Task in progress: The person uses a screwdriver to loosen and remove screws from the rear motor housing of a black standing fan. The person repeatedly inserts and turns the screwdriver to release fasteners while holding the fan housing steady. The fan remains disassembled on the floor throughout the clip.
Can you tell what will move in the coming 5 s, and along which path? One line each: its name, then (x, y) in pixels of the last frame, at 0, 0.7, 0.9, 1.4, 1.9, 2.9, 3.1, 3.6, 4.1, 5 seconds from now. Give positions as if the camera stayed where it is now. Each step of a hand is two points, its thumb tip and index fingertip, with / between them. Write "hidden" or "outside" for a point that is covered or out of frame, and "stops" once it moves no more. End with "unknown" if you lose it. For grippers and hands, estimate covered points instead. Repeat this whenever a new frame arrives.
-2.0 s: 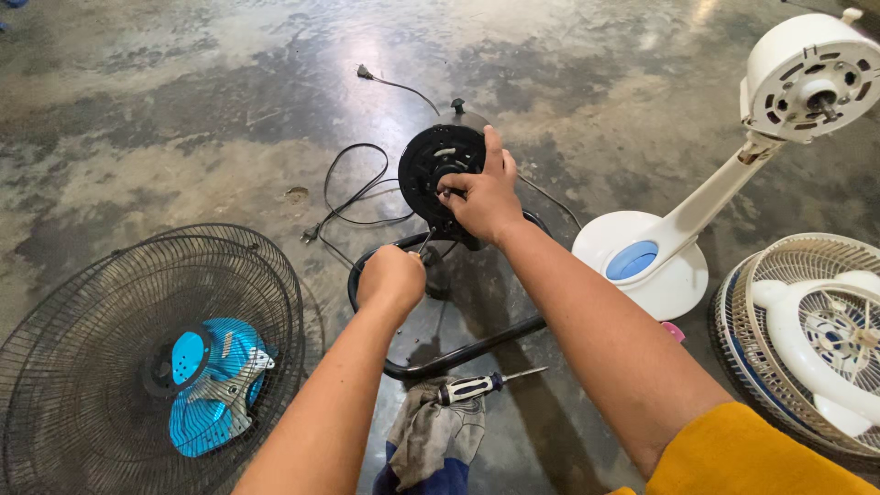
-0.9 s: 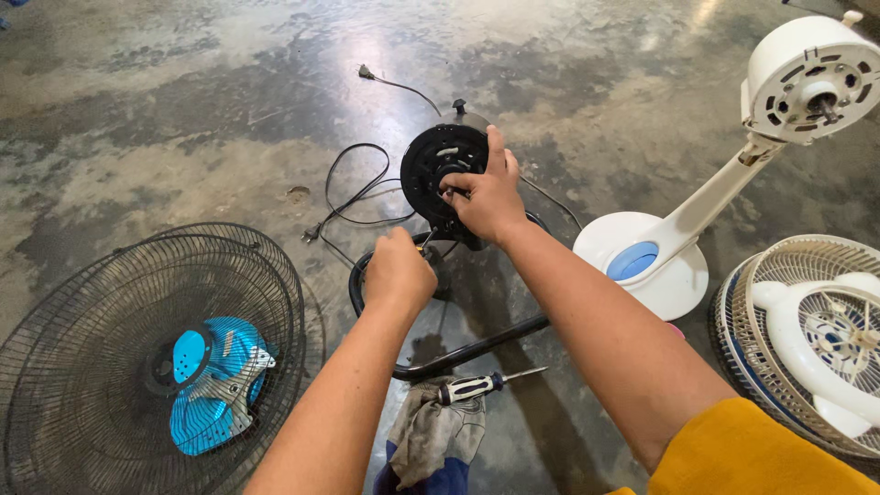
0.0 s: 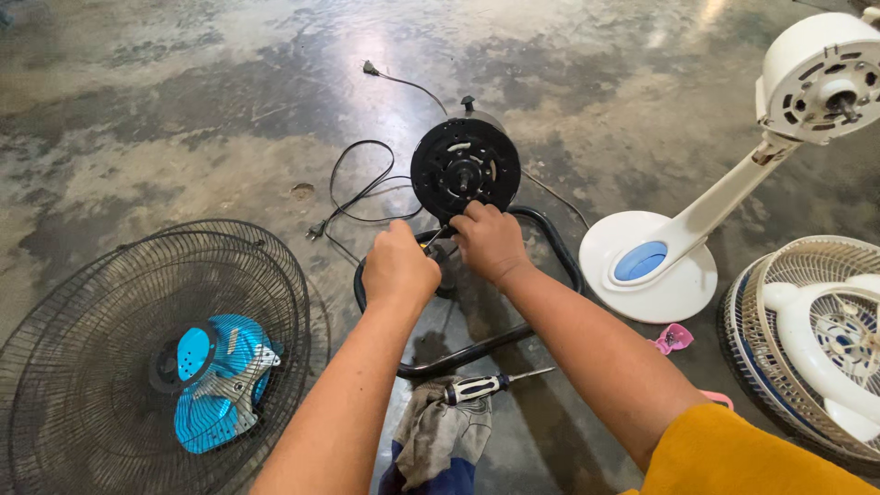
yellow and black screwdriver: (426, 246) (420, 241) (408, 238) (384, 255) (354, 288) (357, 303) (362, 290) (392, 246) (456, 256) (473, 258)
left hand: (423, 260)/(403, 242) (418, 240)/(402, 243) (401, 241)/(387, 242) (376, 256)/(365, 257) (360, 290)/(346, 297) (366, 307)/(352, 305) (368, 297)/(355, 292) (395, 254)/(382, 240) (457, 265)/(450, 252) (474, 268)/(469, 256)
right hand: (456, 240)/(454, 226) (449, 229)/(452, 225) (450, 227)/(453, 225) (436, 238)/(441, 234) (419, 295)/(420, 289) (419, 315)/(418, 305) (419, 290)/(420, 283) (459, 224)/(455, 210) (513, 188)/(519, 188) (505, 192)/(510, 193)

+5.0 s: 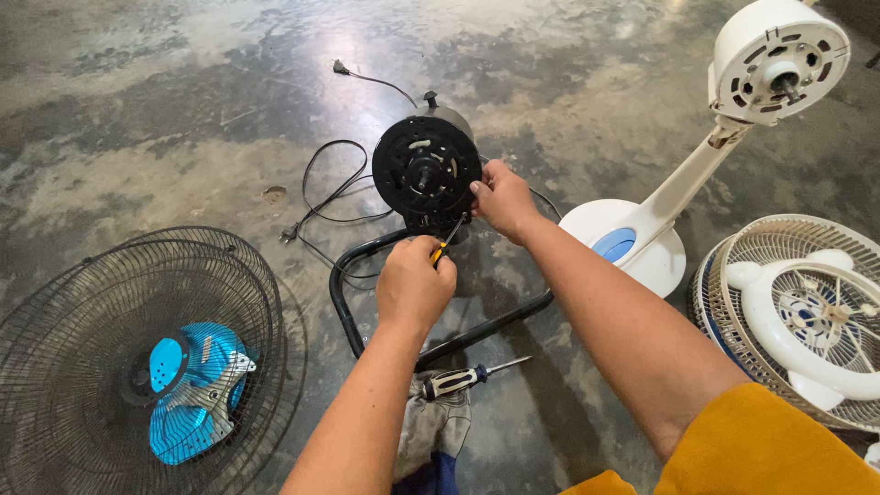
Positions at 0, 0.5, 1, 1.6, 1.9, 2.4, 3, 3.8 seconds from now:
yellow and black screwdriver: (441, 249) (456, 232) (454, 237) (453, 241) (459, 242) (464, 237) (459, 247) (457, 244)
left hand: (443, 259)/(437, 248) (451, 254)/(448, 255) (451, 246)/(449, 251) (446, 241)/(451, 244) (464, 250)/(451, 247) (468, 266)/(462, 260) (468, 257)/(456, 258) (457, 261)/(447, 249)

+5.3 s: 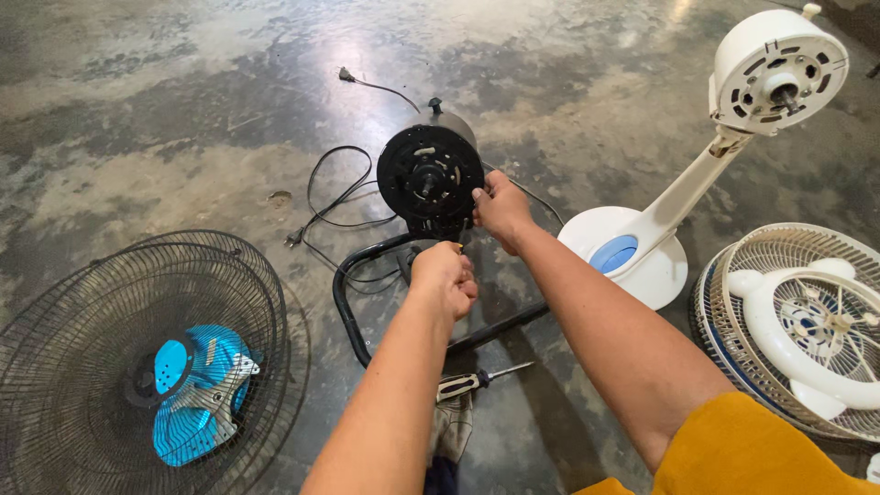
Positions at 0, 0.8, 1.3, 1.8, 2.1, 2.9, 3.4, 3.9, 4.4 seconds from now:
yellow and black screwdriver: (458, 245) (459, 231) (456, 241) (449, 261) (472, 264) (536, 267) (537, 268) (535, 312) (541, 316)
white and navy screwdriver: (470, 382) (470, 382) (470, 382) (470, 382) (470, 382) (478, 364) (473, 360) (488, 299) (507, 288)
left hand: (462, 247)/(460, 254) (455, 253)/(449, 253) (449, 249)/(450, 263) (451, 272)/(437, 264) (478, 278)/(462, 268) (465, 359)/(460, 337) (461, 372)/(455, 356) (484, 315)/(473, 307) (507, 299)/(496, 294)
right hand: (474, 191)/(476, 193) (475, 190)/(474, 190) (475, 190)/(472, 189) (475, 206)/(474, 212) (482, 224)/(480, 240) (531, 245)/(526, 255) (534, 247)/(527, 254) (532, 274)/(539, 289) (550, 287)/(553, 282)

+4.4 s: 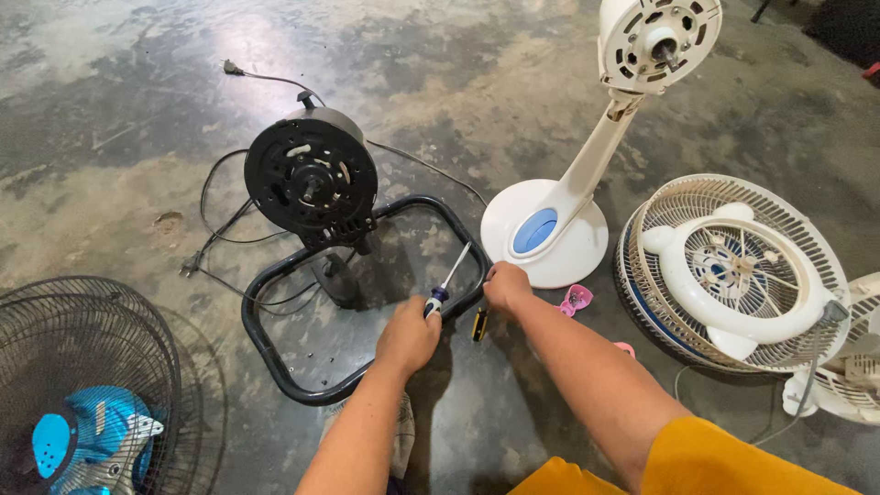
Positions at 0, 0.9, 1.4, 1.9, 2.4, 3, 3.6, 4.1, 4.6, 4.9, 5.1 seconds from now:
yellow and black screwdriver: (480, 319) (471, 347) stops
white and navy screwdriver: (435, 301) (389, 250) (326, 284) (297, 299) (294, 299) (307, 294) (322, 276) (331, 282) (337, 306) (340, 288) (335, 273)
left hand: (435, 313)/(425, 307) (402, 278)/(377, 241) (320, 310)/(317, 276) (301, 314)/(311, 275) (298, 315)/(307, 275) (314, 314)/(323, 279) (332, 302)/(332, 290) (351, 290)/(347, 273) (349, 263)/(353, 276) (359, 304)/(348, 298) (350, 294)/(340, 295)
right hand: (488, 286)/(491, 280) (403, 206)/(392, 227) (385, 220)/(376, 216) (385, 224)/(375, 219) (385, 225)/(374, 220) (383, 227)/(371, 221) (383, 229)/(368, 217) (384, 229)/(370, 216) (386, 228)/(371, 218) (388, 229)/(376, 218) (386, 229)/(373, 211)

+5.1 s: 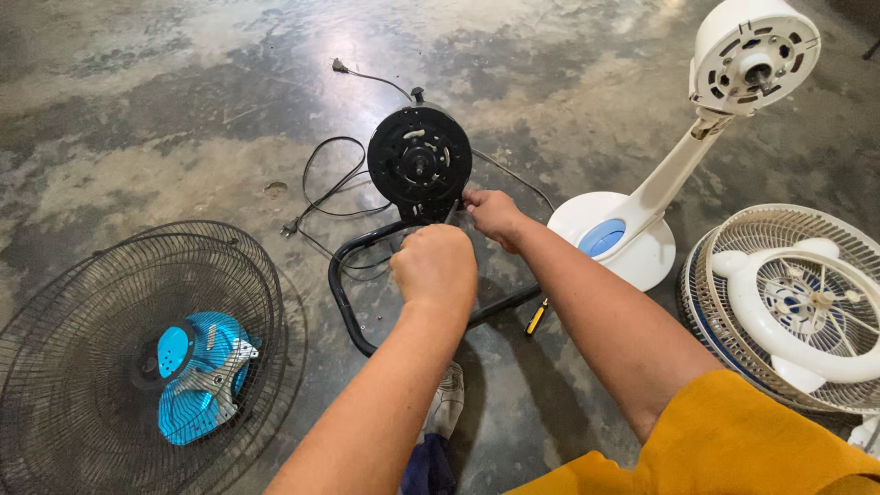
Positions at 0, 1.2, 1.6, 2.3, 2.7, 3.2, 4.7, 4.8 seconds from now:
white and navy screwdriver: (447, 223) (447, 223) (449, 224) (451, 239) (449, 228) (445, 258) (450, 230) (447, 230)
left hand: (447, 248)/(437, 250) (435, 246)/(429, 243) (436, 242)/(440, 235) (458, 260)/(447, 261) (444, 255)/(440, 252) (457, 231)/(462, 243) (452, 262)/(443, 260) (446, 257)/(439, 256)
right hand: (467, 207)/(456, 191) (469, 210)/(458, 197) (467, 211)/(454, 196) (471, 215)/(456, 196) (470, 215)/(456, 196) (466, 214)/(452, 204) (477, 223)/(454, 196) (477, 222)/(453, 195)

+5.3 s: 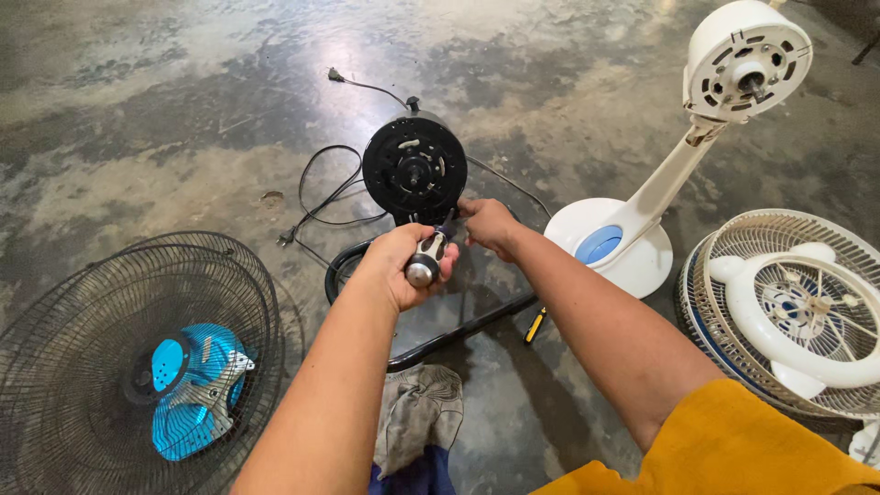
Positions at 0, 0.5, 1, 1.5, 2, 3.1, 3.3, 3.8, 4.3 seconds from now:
yellow and black screwdriver: (536, 325) (536, 325) (536, 325) (536, 325) (531, 308) (519, 298) (515, 272) (486, 251) (478, 243)
white and navy screwdriver: (429, 254) (444, 281) (522, 302) (549, 306) (550, 304) (531, 335) stops
left hand: (431, 228)/(442, 240) (456, 287)/(452, 290) (518, 321)/(525, 307) (545, 340)/(554, 333) (547, 326)/(544, 322) (519, 309)/(512, 304) (531, 268)/(518, 262) (443, 219)/(433, 211) (416, 184)/(419, 167)
right hand: (473, 228)/(448, 202) (494, 229)/(479, 203) (565, 256)/(556, 227) (575, 271)/(567, 249) (575, 279)/(564, 258) (551, 273)/(542, 256) (524, 254)/(528, 259) (480, 224)/(479, 233) (475, 244)/(477, 248)

